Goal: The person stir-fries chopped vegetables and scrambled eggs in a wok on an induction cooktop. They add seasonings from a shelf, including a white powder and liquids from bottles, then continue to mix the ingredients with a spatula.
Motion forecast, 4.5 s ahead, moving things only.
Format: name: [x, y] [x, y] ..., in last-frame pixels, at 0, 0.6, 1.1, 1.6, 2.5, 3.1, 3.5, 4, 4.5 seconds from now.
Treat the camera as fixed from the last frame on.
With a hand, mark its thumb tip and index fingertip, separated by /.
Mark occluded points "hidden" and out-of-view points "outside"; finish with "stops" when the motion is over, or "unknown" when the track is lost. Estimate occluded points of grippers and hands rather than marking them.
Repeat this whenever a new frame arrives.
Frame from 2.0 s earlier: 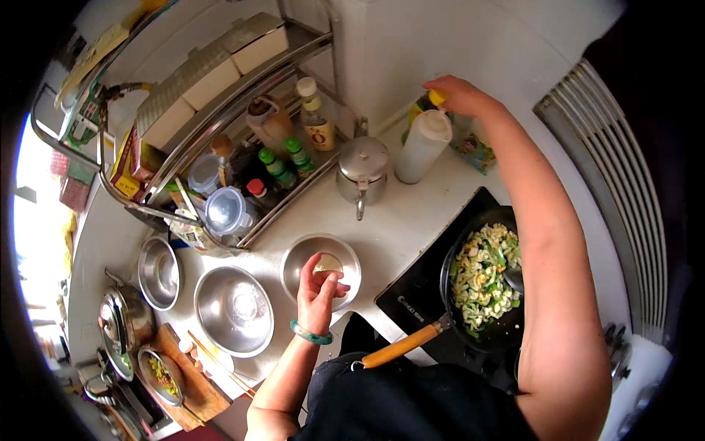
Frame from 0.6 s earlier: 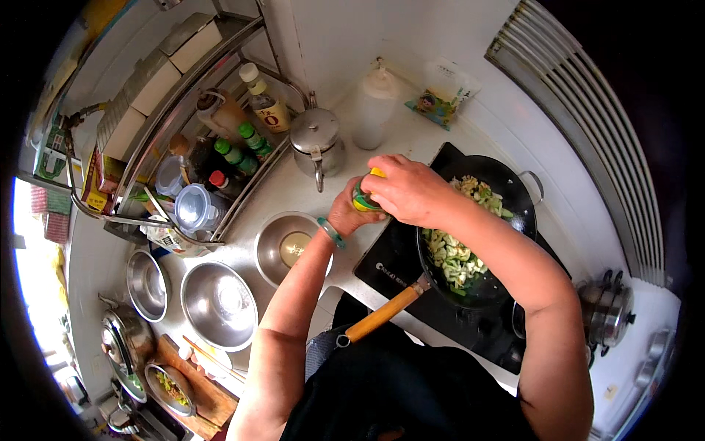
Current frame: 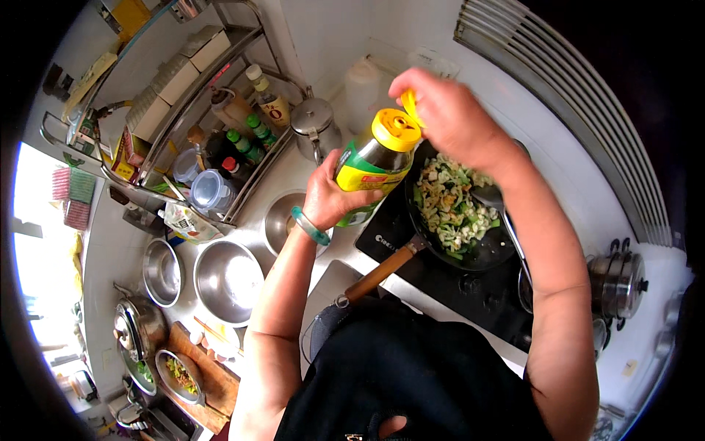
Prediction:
yellow-capped green and yellow sauce bottle: [372, 168] [525, 254] [536, 266] [535, 248] [535, 229] [532, 244] [533, 247] [530, 237] [524, 223]
left hand: [380, 195]/[363, 158] [532, 269]/[533, 238] [540, 266]/[544, 259] [534, 245]/[543, 242] [535, 222]/[541, 219] [536, 241]/[538, 232] [540, 246]/[541, 234] [536, 260]/[528, 224] [521, 252]/[507, 205]
right hand: [415, 103]/[397, 98] [530, 286]/[538, 249] [547, 285]/[551, 254] [548, 261]/[548, 236] [548, 237]/[545, 215] [546, 257]/[545, 231] [547, 263]/[547, 234] [534, 269]/[539, 227] [594, 225]/[584, 174]

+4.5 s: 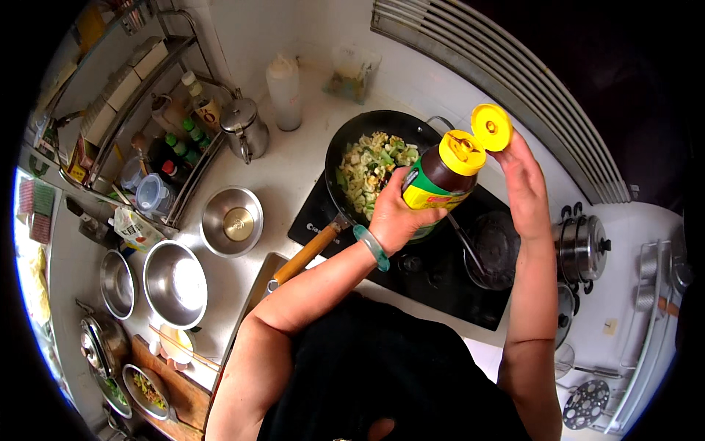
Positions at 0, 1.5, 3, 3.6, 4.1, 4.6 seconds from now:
yellow-capped green and yellow sauce bottle: [438, 182] [330, 67] [313, 84] [312, 69] [289, 66] [295, 70]
translucent white squeeze bottle: [284, 93] [284, 93] [250, 80] [265, 81] stops
metal spatula with dark handle: [460, 235] [460, 235] [427, 201] [458, 252] [436, 239] [469, 196]
left hand: [444, 214]/[423, 171] [338, 82]/[316, 72] [278, 92]/[254, 88] [323, 82]/[301, 72] [306, 75]/[278, 74] [316, 266]/[310, 242]
right hand: [509, 163]/[494, 121] [462, 271]/[480, 243] [452, 219]/[449, 194] [509, 288]/[503, 257] [469, 262]/[464, 240] [498, 225]/[495, 214]

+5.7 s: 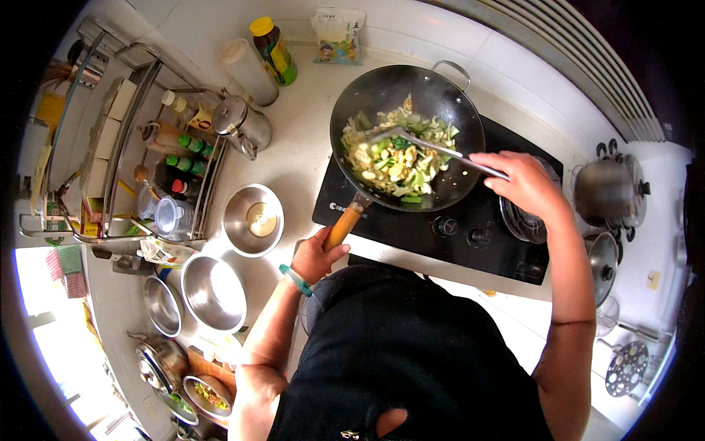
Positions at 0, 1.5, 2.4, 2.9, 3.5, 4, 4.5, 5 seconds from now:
metal spatula with dark handle: [441, 149] [452, 156] [474, 138] [427, 159] [475, 175] [494, 156] [485, 122] [471, 109]
right hand: [490, 184]/[476, 159] [491, 193]/[483, 171] [519, 187]/[515, 165] [489, 189]/[472, 165] [532, 216]/[519, 189] [551, 186]/[534, 172] [526, 154]/[520, 147] [518, 144]/[511, 131]

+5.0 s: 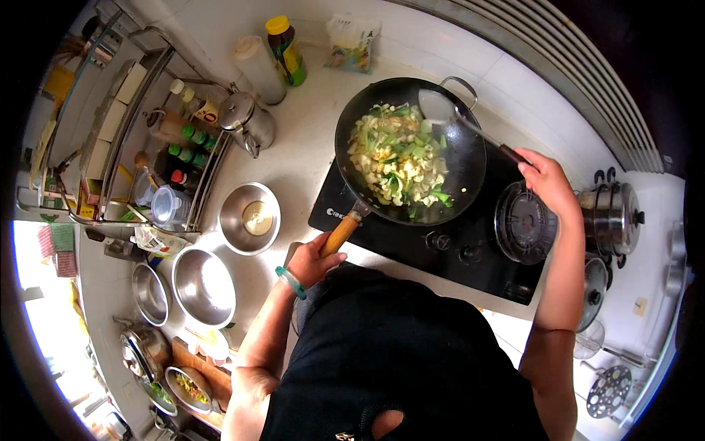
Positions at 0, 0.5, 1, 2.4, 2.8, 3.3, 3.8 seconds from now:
metal spatula with dark handle: [476, 129] [438, 185] [491, 210] [502, 161] [450, 175] [470, 186] [464, 168]
right hand: [519, 167]/[513, 154] [509, 215]/[491, 193] [543, 246]/[535, 221] [548, 200]/[543, 185] [480, 190]/[470, 184] [535, 231]/[526, 204] [500, 208]/[498, 185]

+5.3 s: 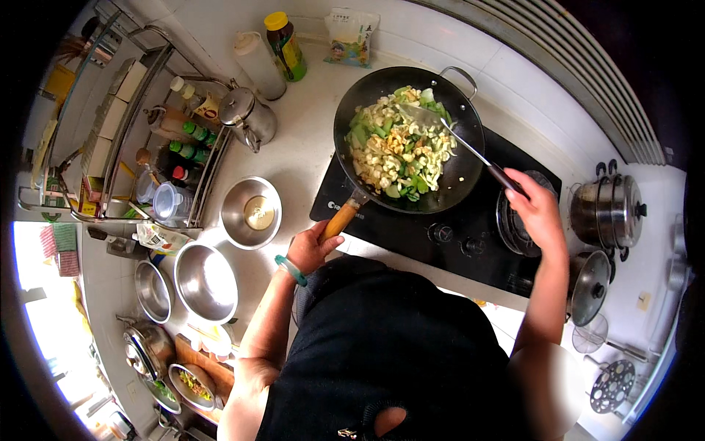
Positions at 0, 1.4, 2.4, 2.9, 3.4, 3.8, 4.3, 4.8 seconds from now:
metal spatula with dark handle: [463, 143] [484, 128] [468, 186] [468, 169] [464, 158] [453, 134] [468, 175] [478, 164]
left hand: [343, 239]/[331, 225] [345, 238]/[334, 226] [344, 239]/[332, 228] [343, 238]/[331, 224] [345, 239]/[333, 228] [344, 241]/[334, 229] [346, 241]/[334, 226] [255, 183]/[247, 171]
right hand: [508, 192]/[508, 172] [516, 180]/[515, 162] [530, 233]/[521, 205] [514, 218]/[509, 193] [502, 207]/[499, 187] [477, 161]/[477, 141] [535, 216]/[521, 192] [526, 218]/[522, 194]

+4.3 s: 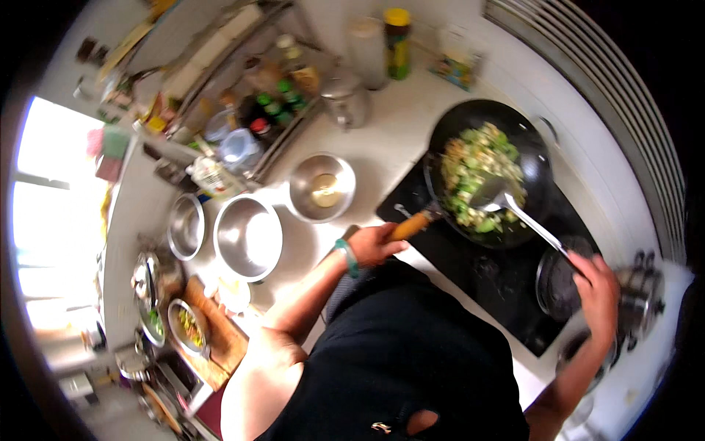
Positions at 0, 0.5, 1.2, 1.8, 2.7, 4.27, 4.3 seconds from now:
metal spatula with dark handle: [531, 223] [539, 215] [528, 225] [528, 225] [528, 225] [528, 209] [529, 208]
brown-stained squeeze bottle with tethered cap: [262, 75] [262, 75] [264, 77] [264, 65] [359, 116] [409, 150] [410, 151]
left hand: [406, 246]/[396, 228] [338, 161]/[332, 147] [283, 80]/[256, 68] [279, 76]/[250, 55] [388, 145]/[333, 70] [397, 186]/[394, 119] [396, 186]/[395, 120]
right hand: [579, 279]/[575, 253] [567, 279]/[570, 256] [537, 292]/[553, 263] [540, 273]/[555, 241] [371, 72]/[387, 66] [538, 281]/[546, 264] [540, 284]/[545, 267]

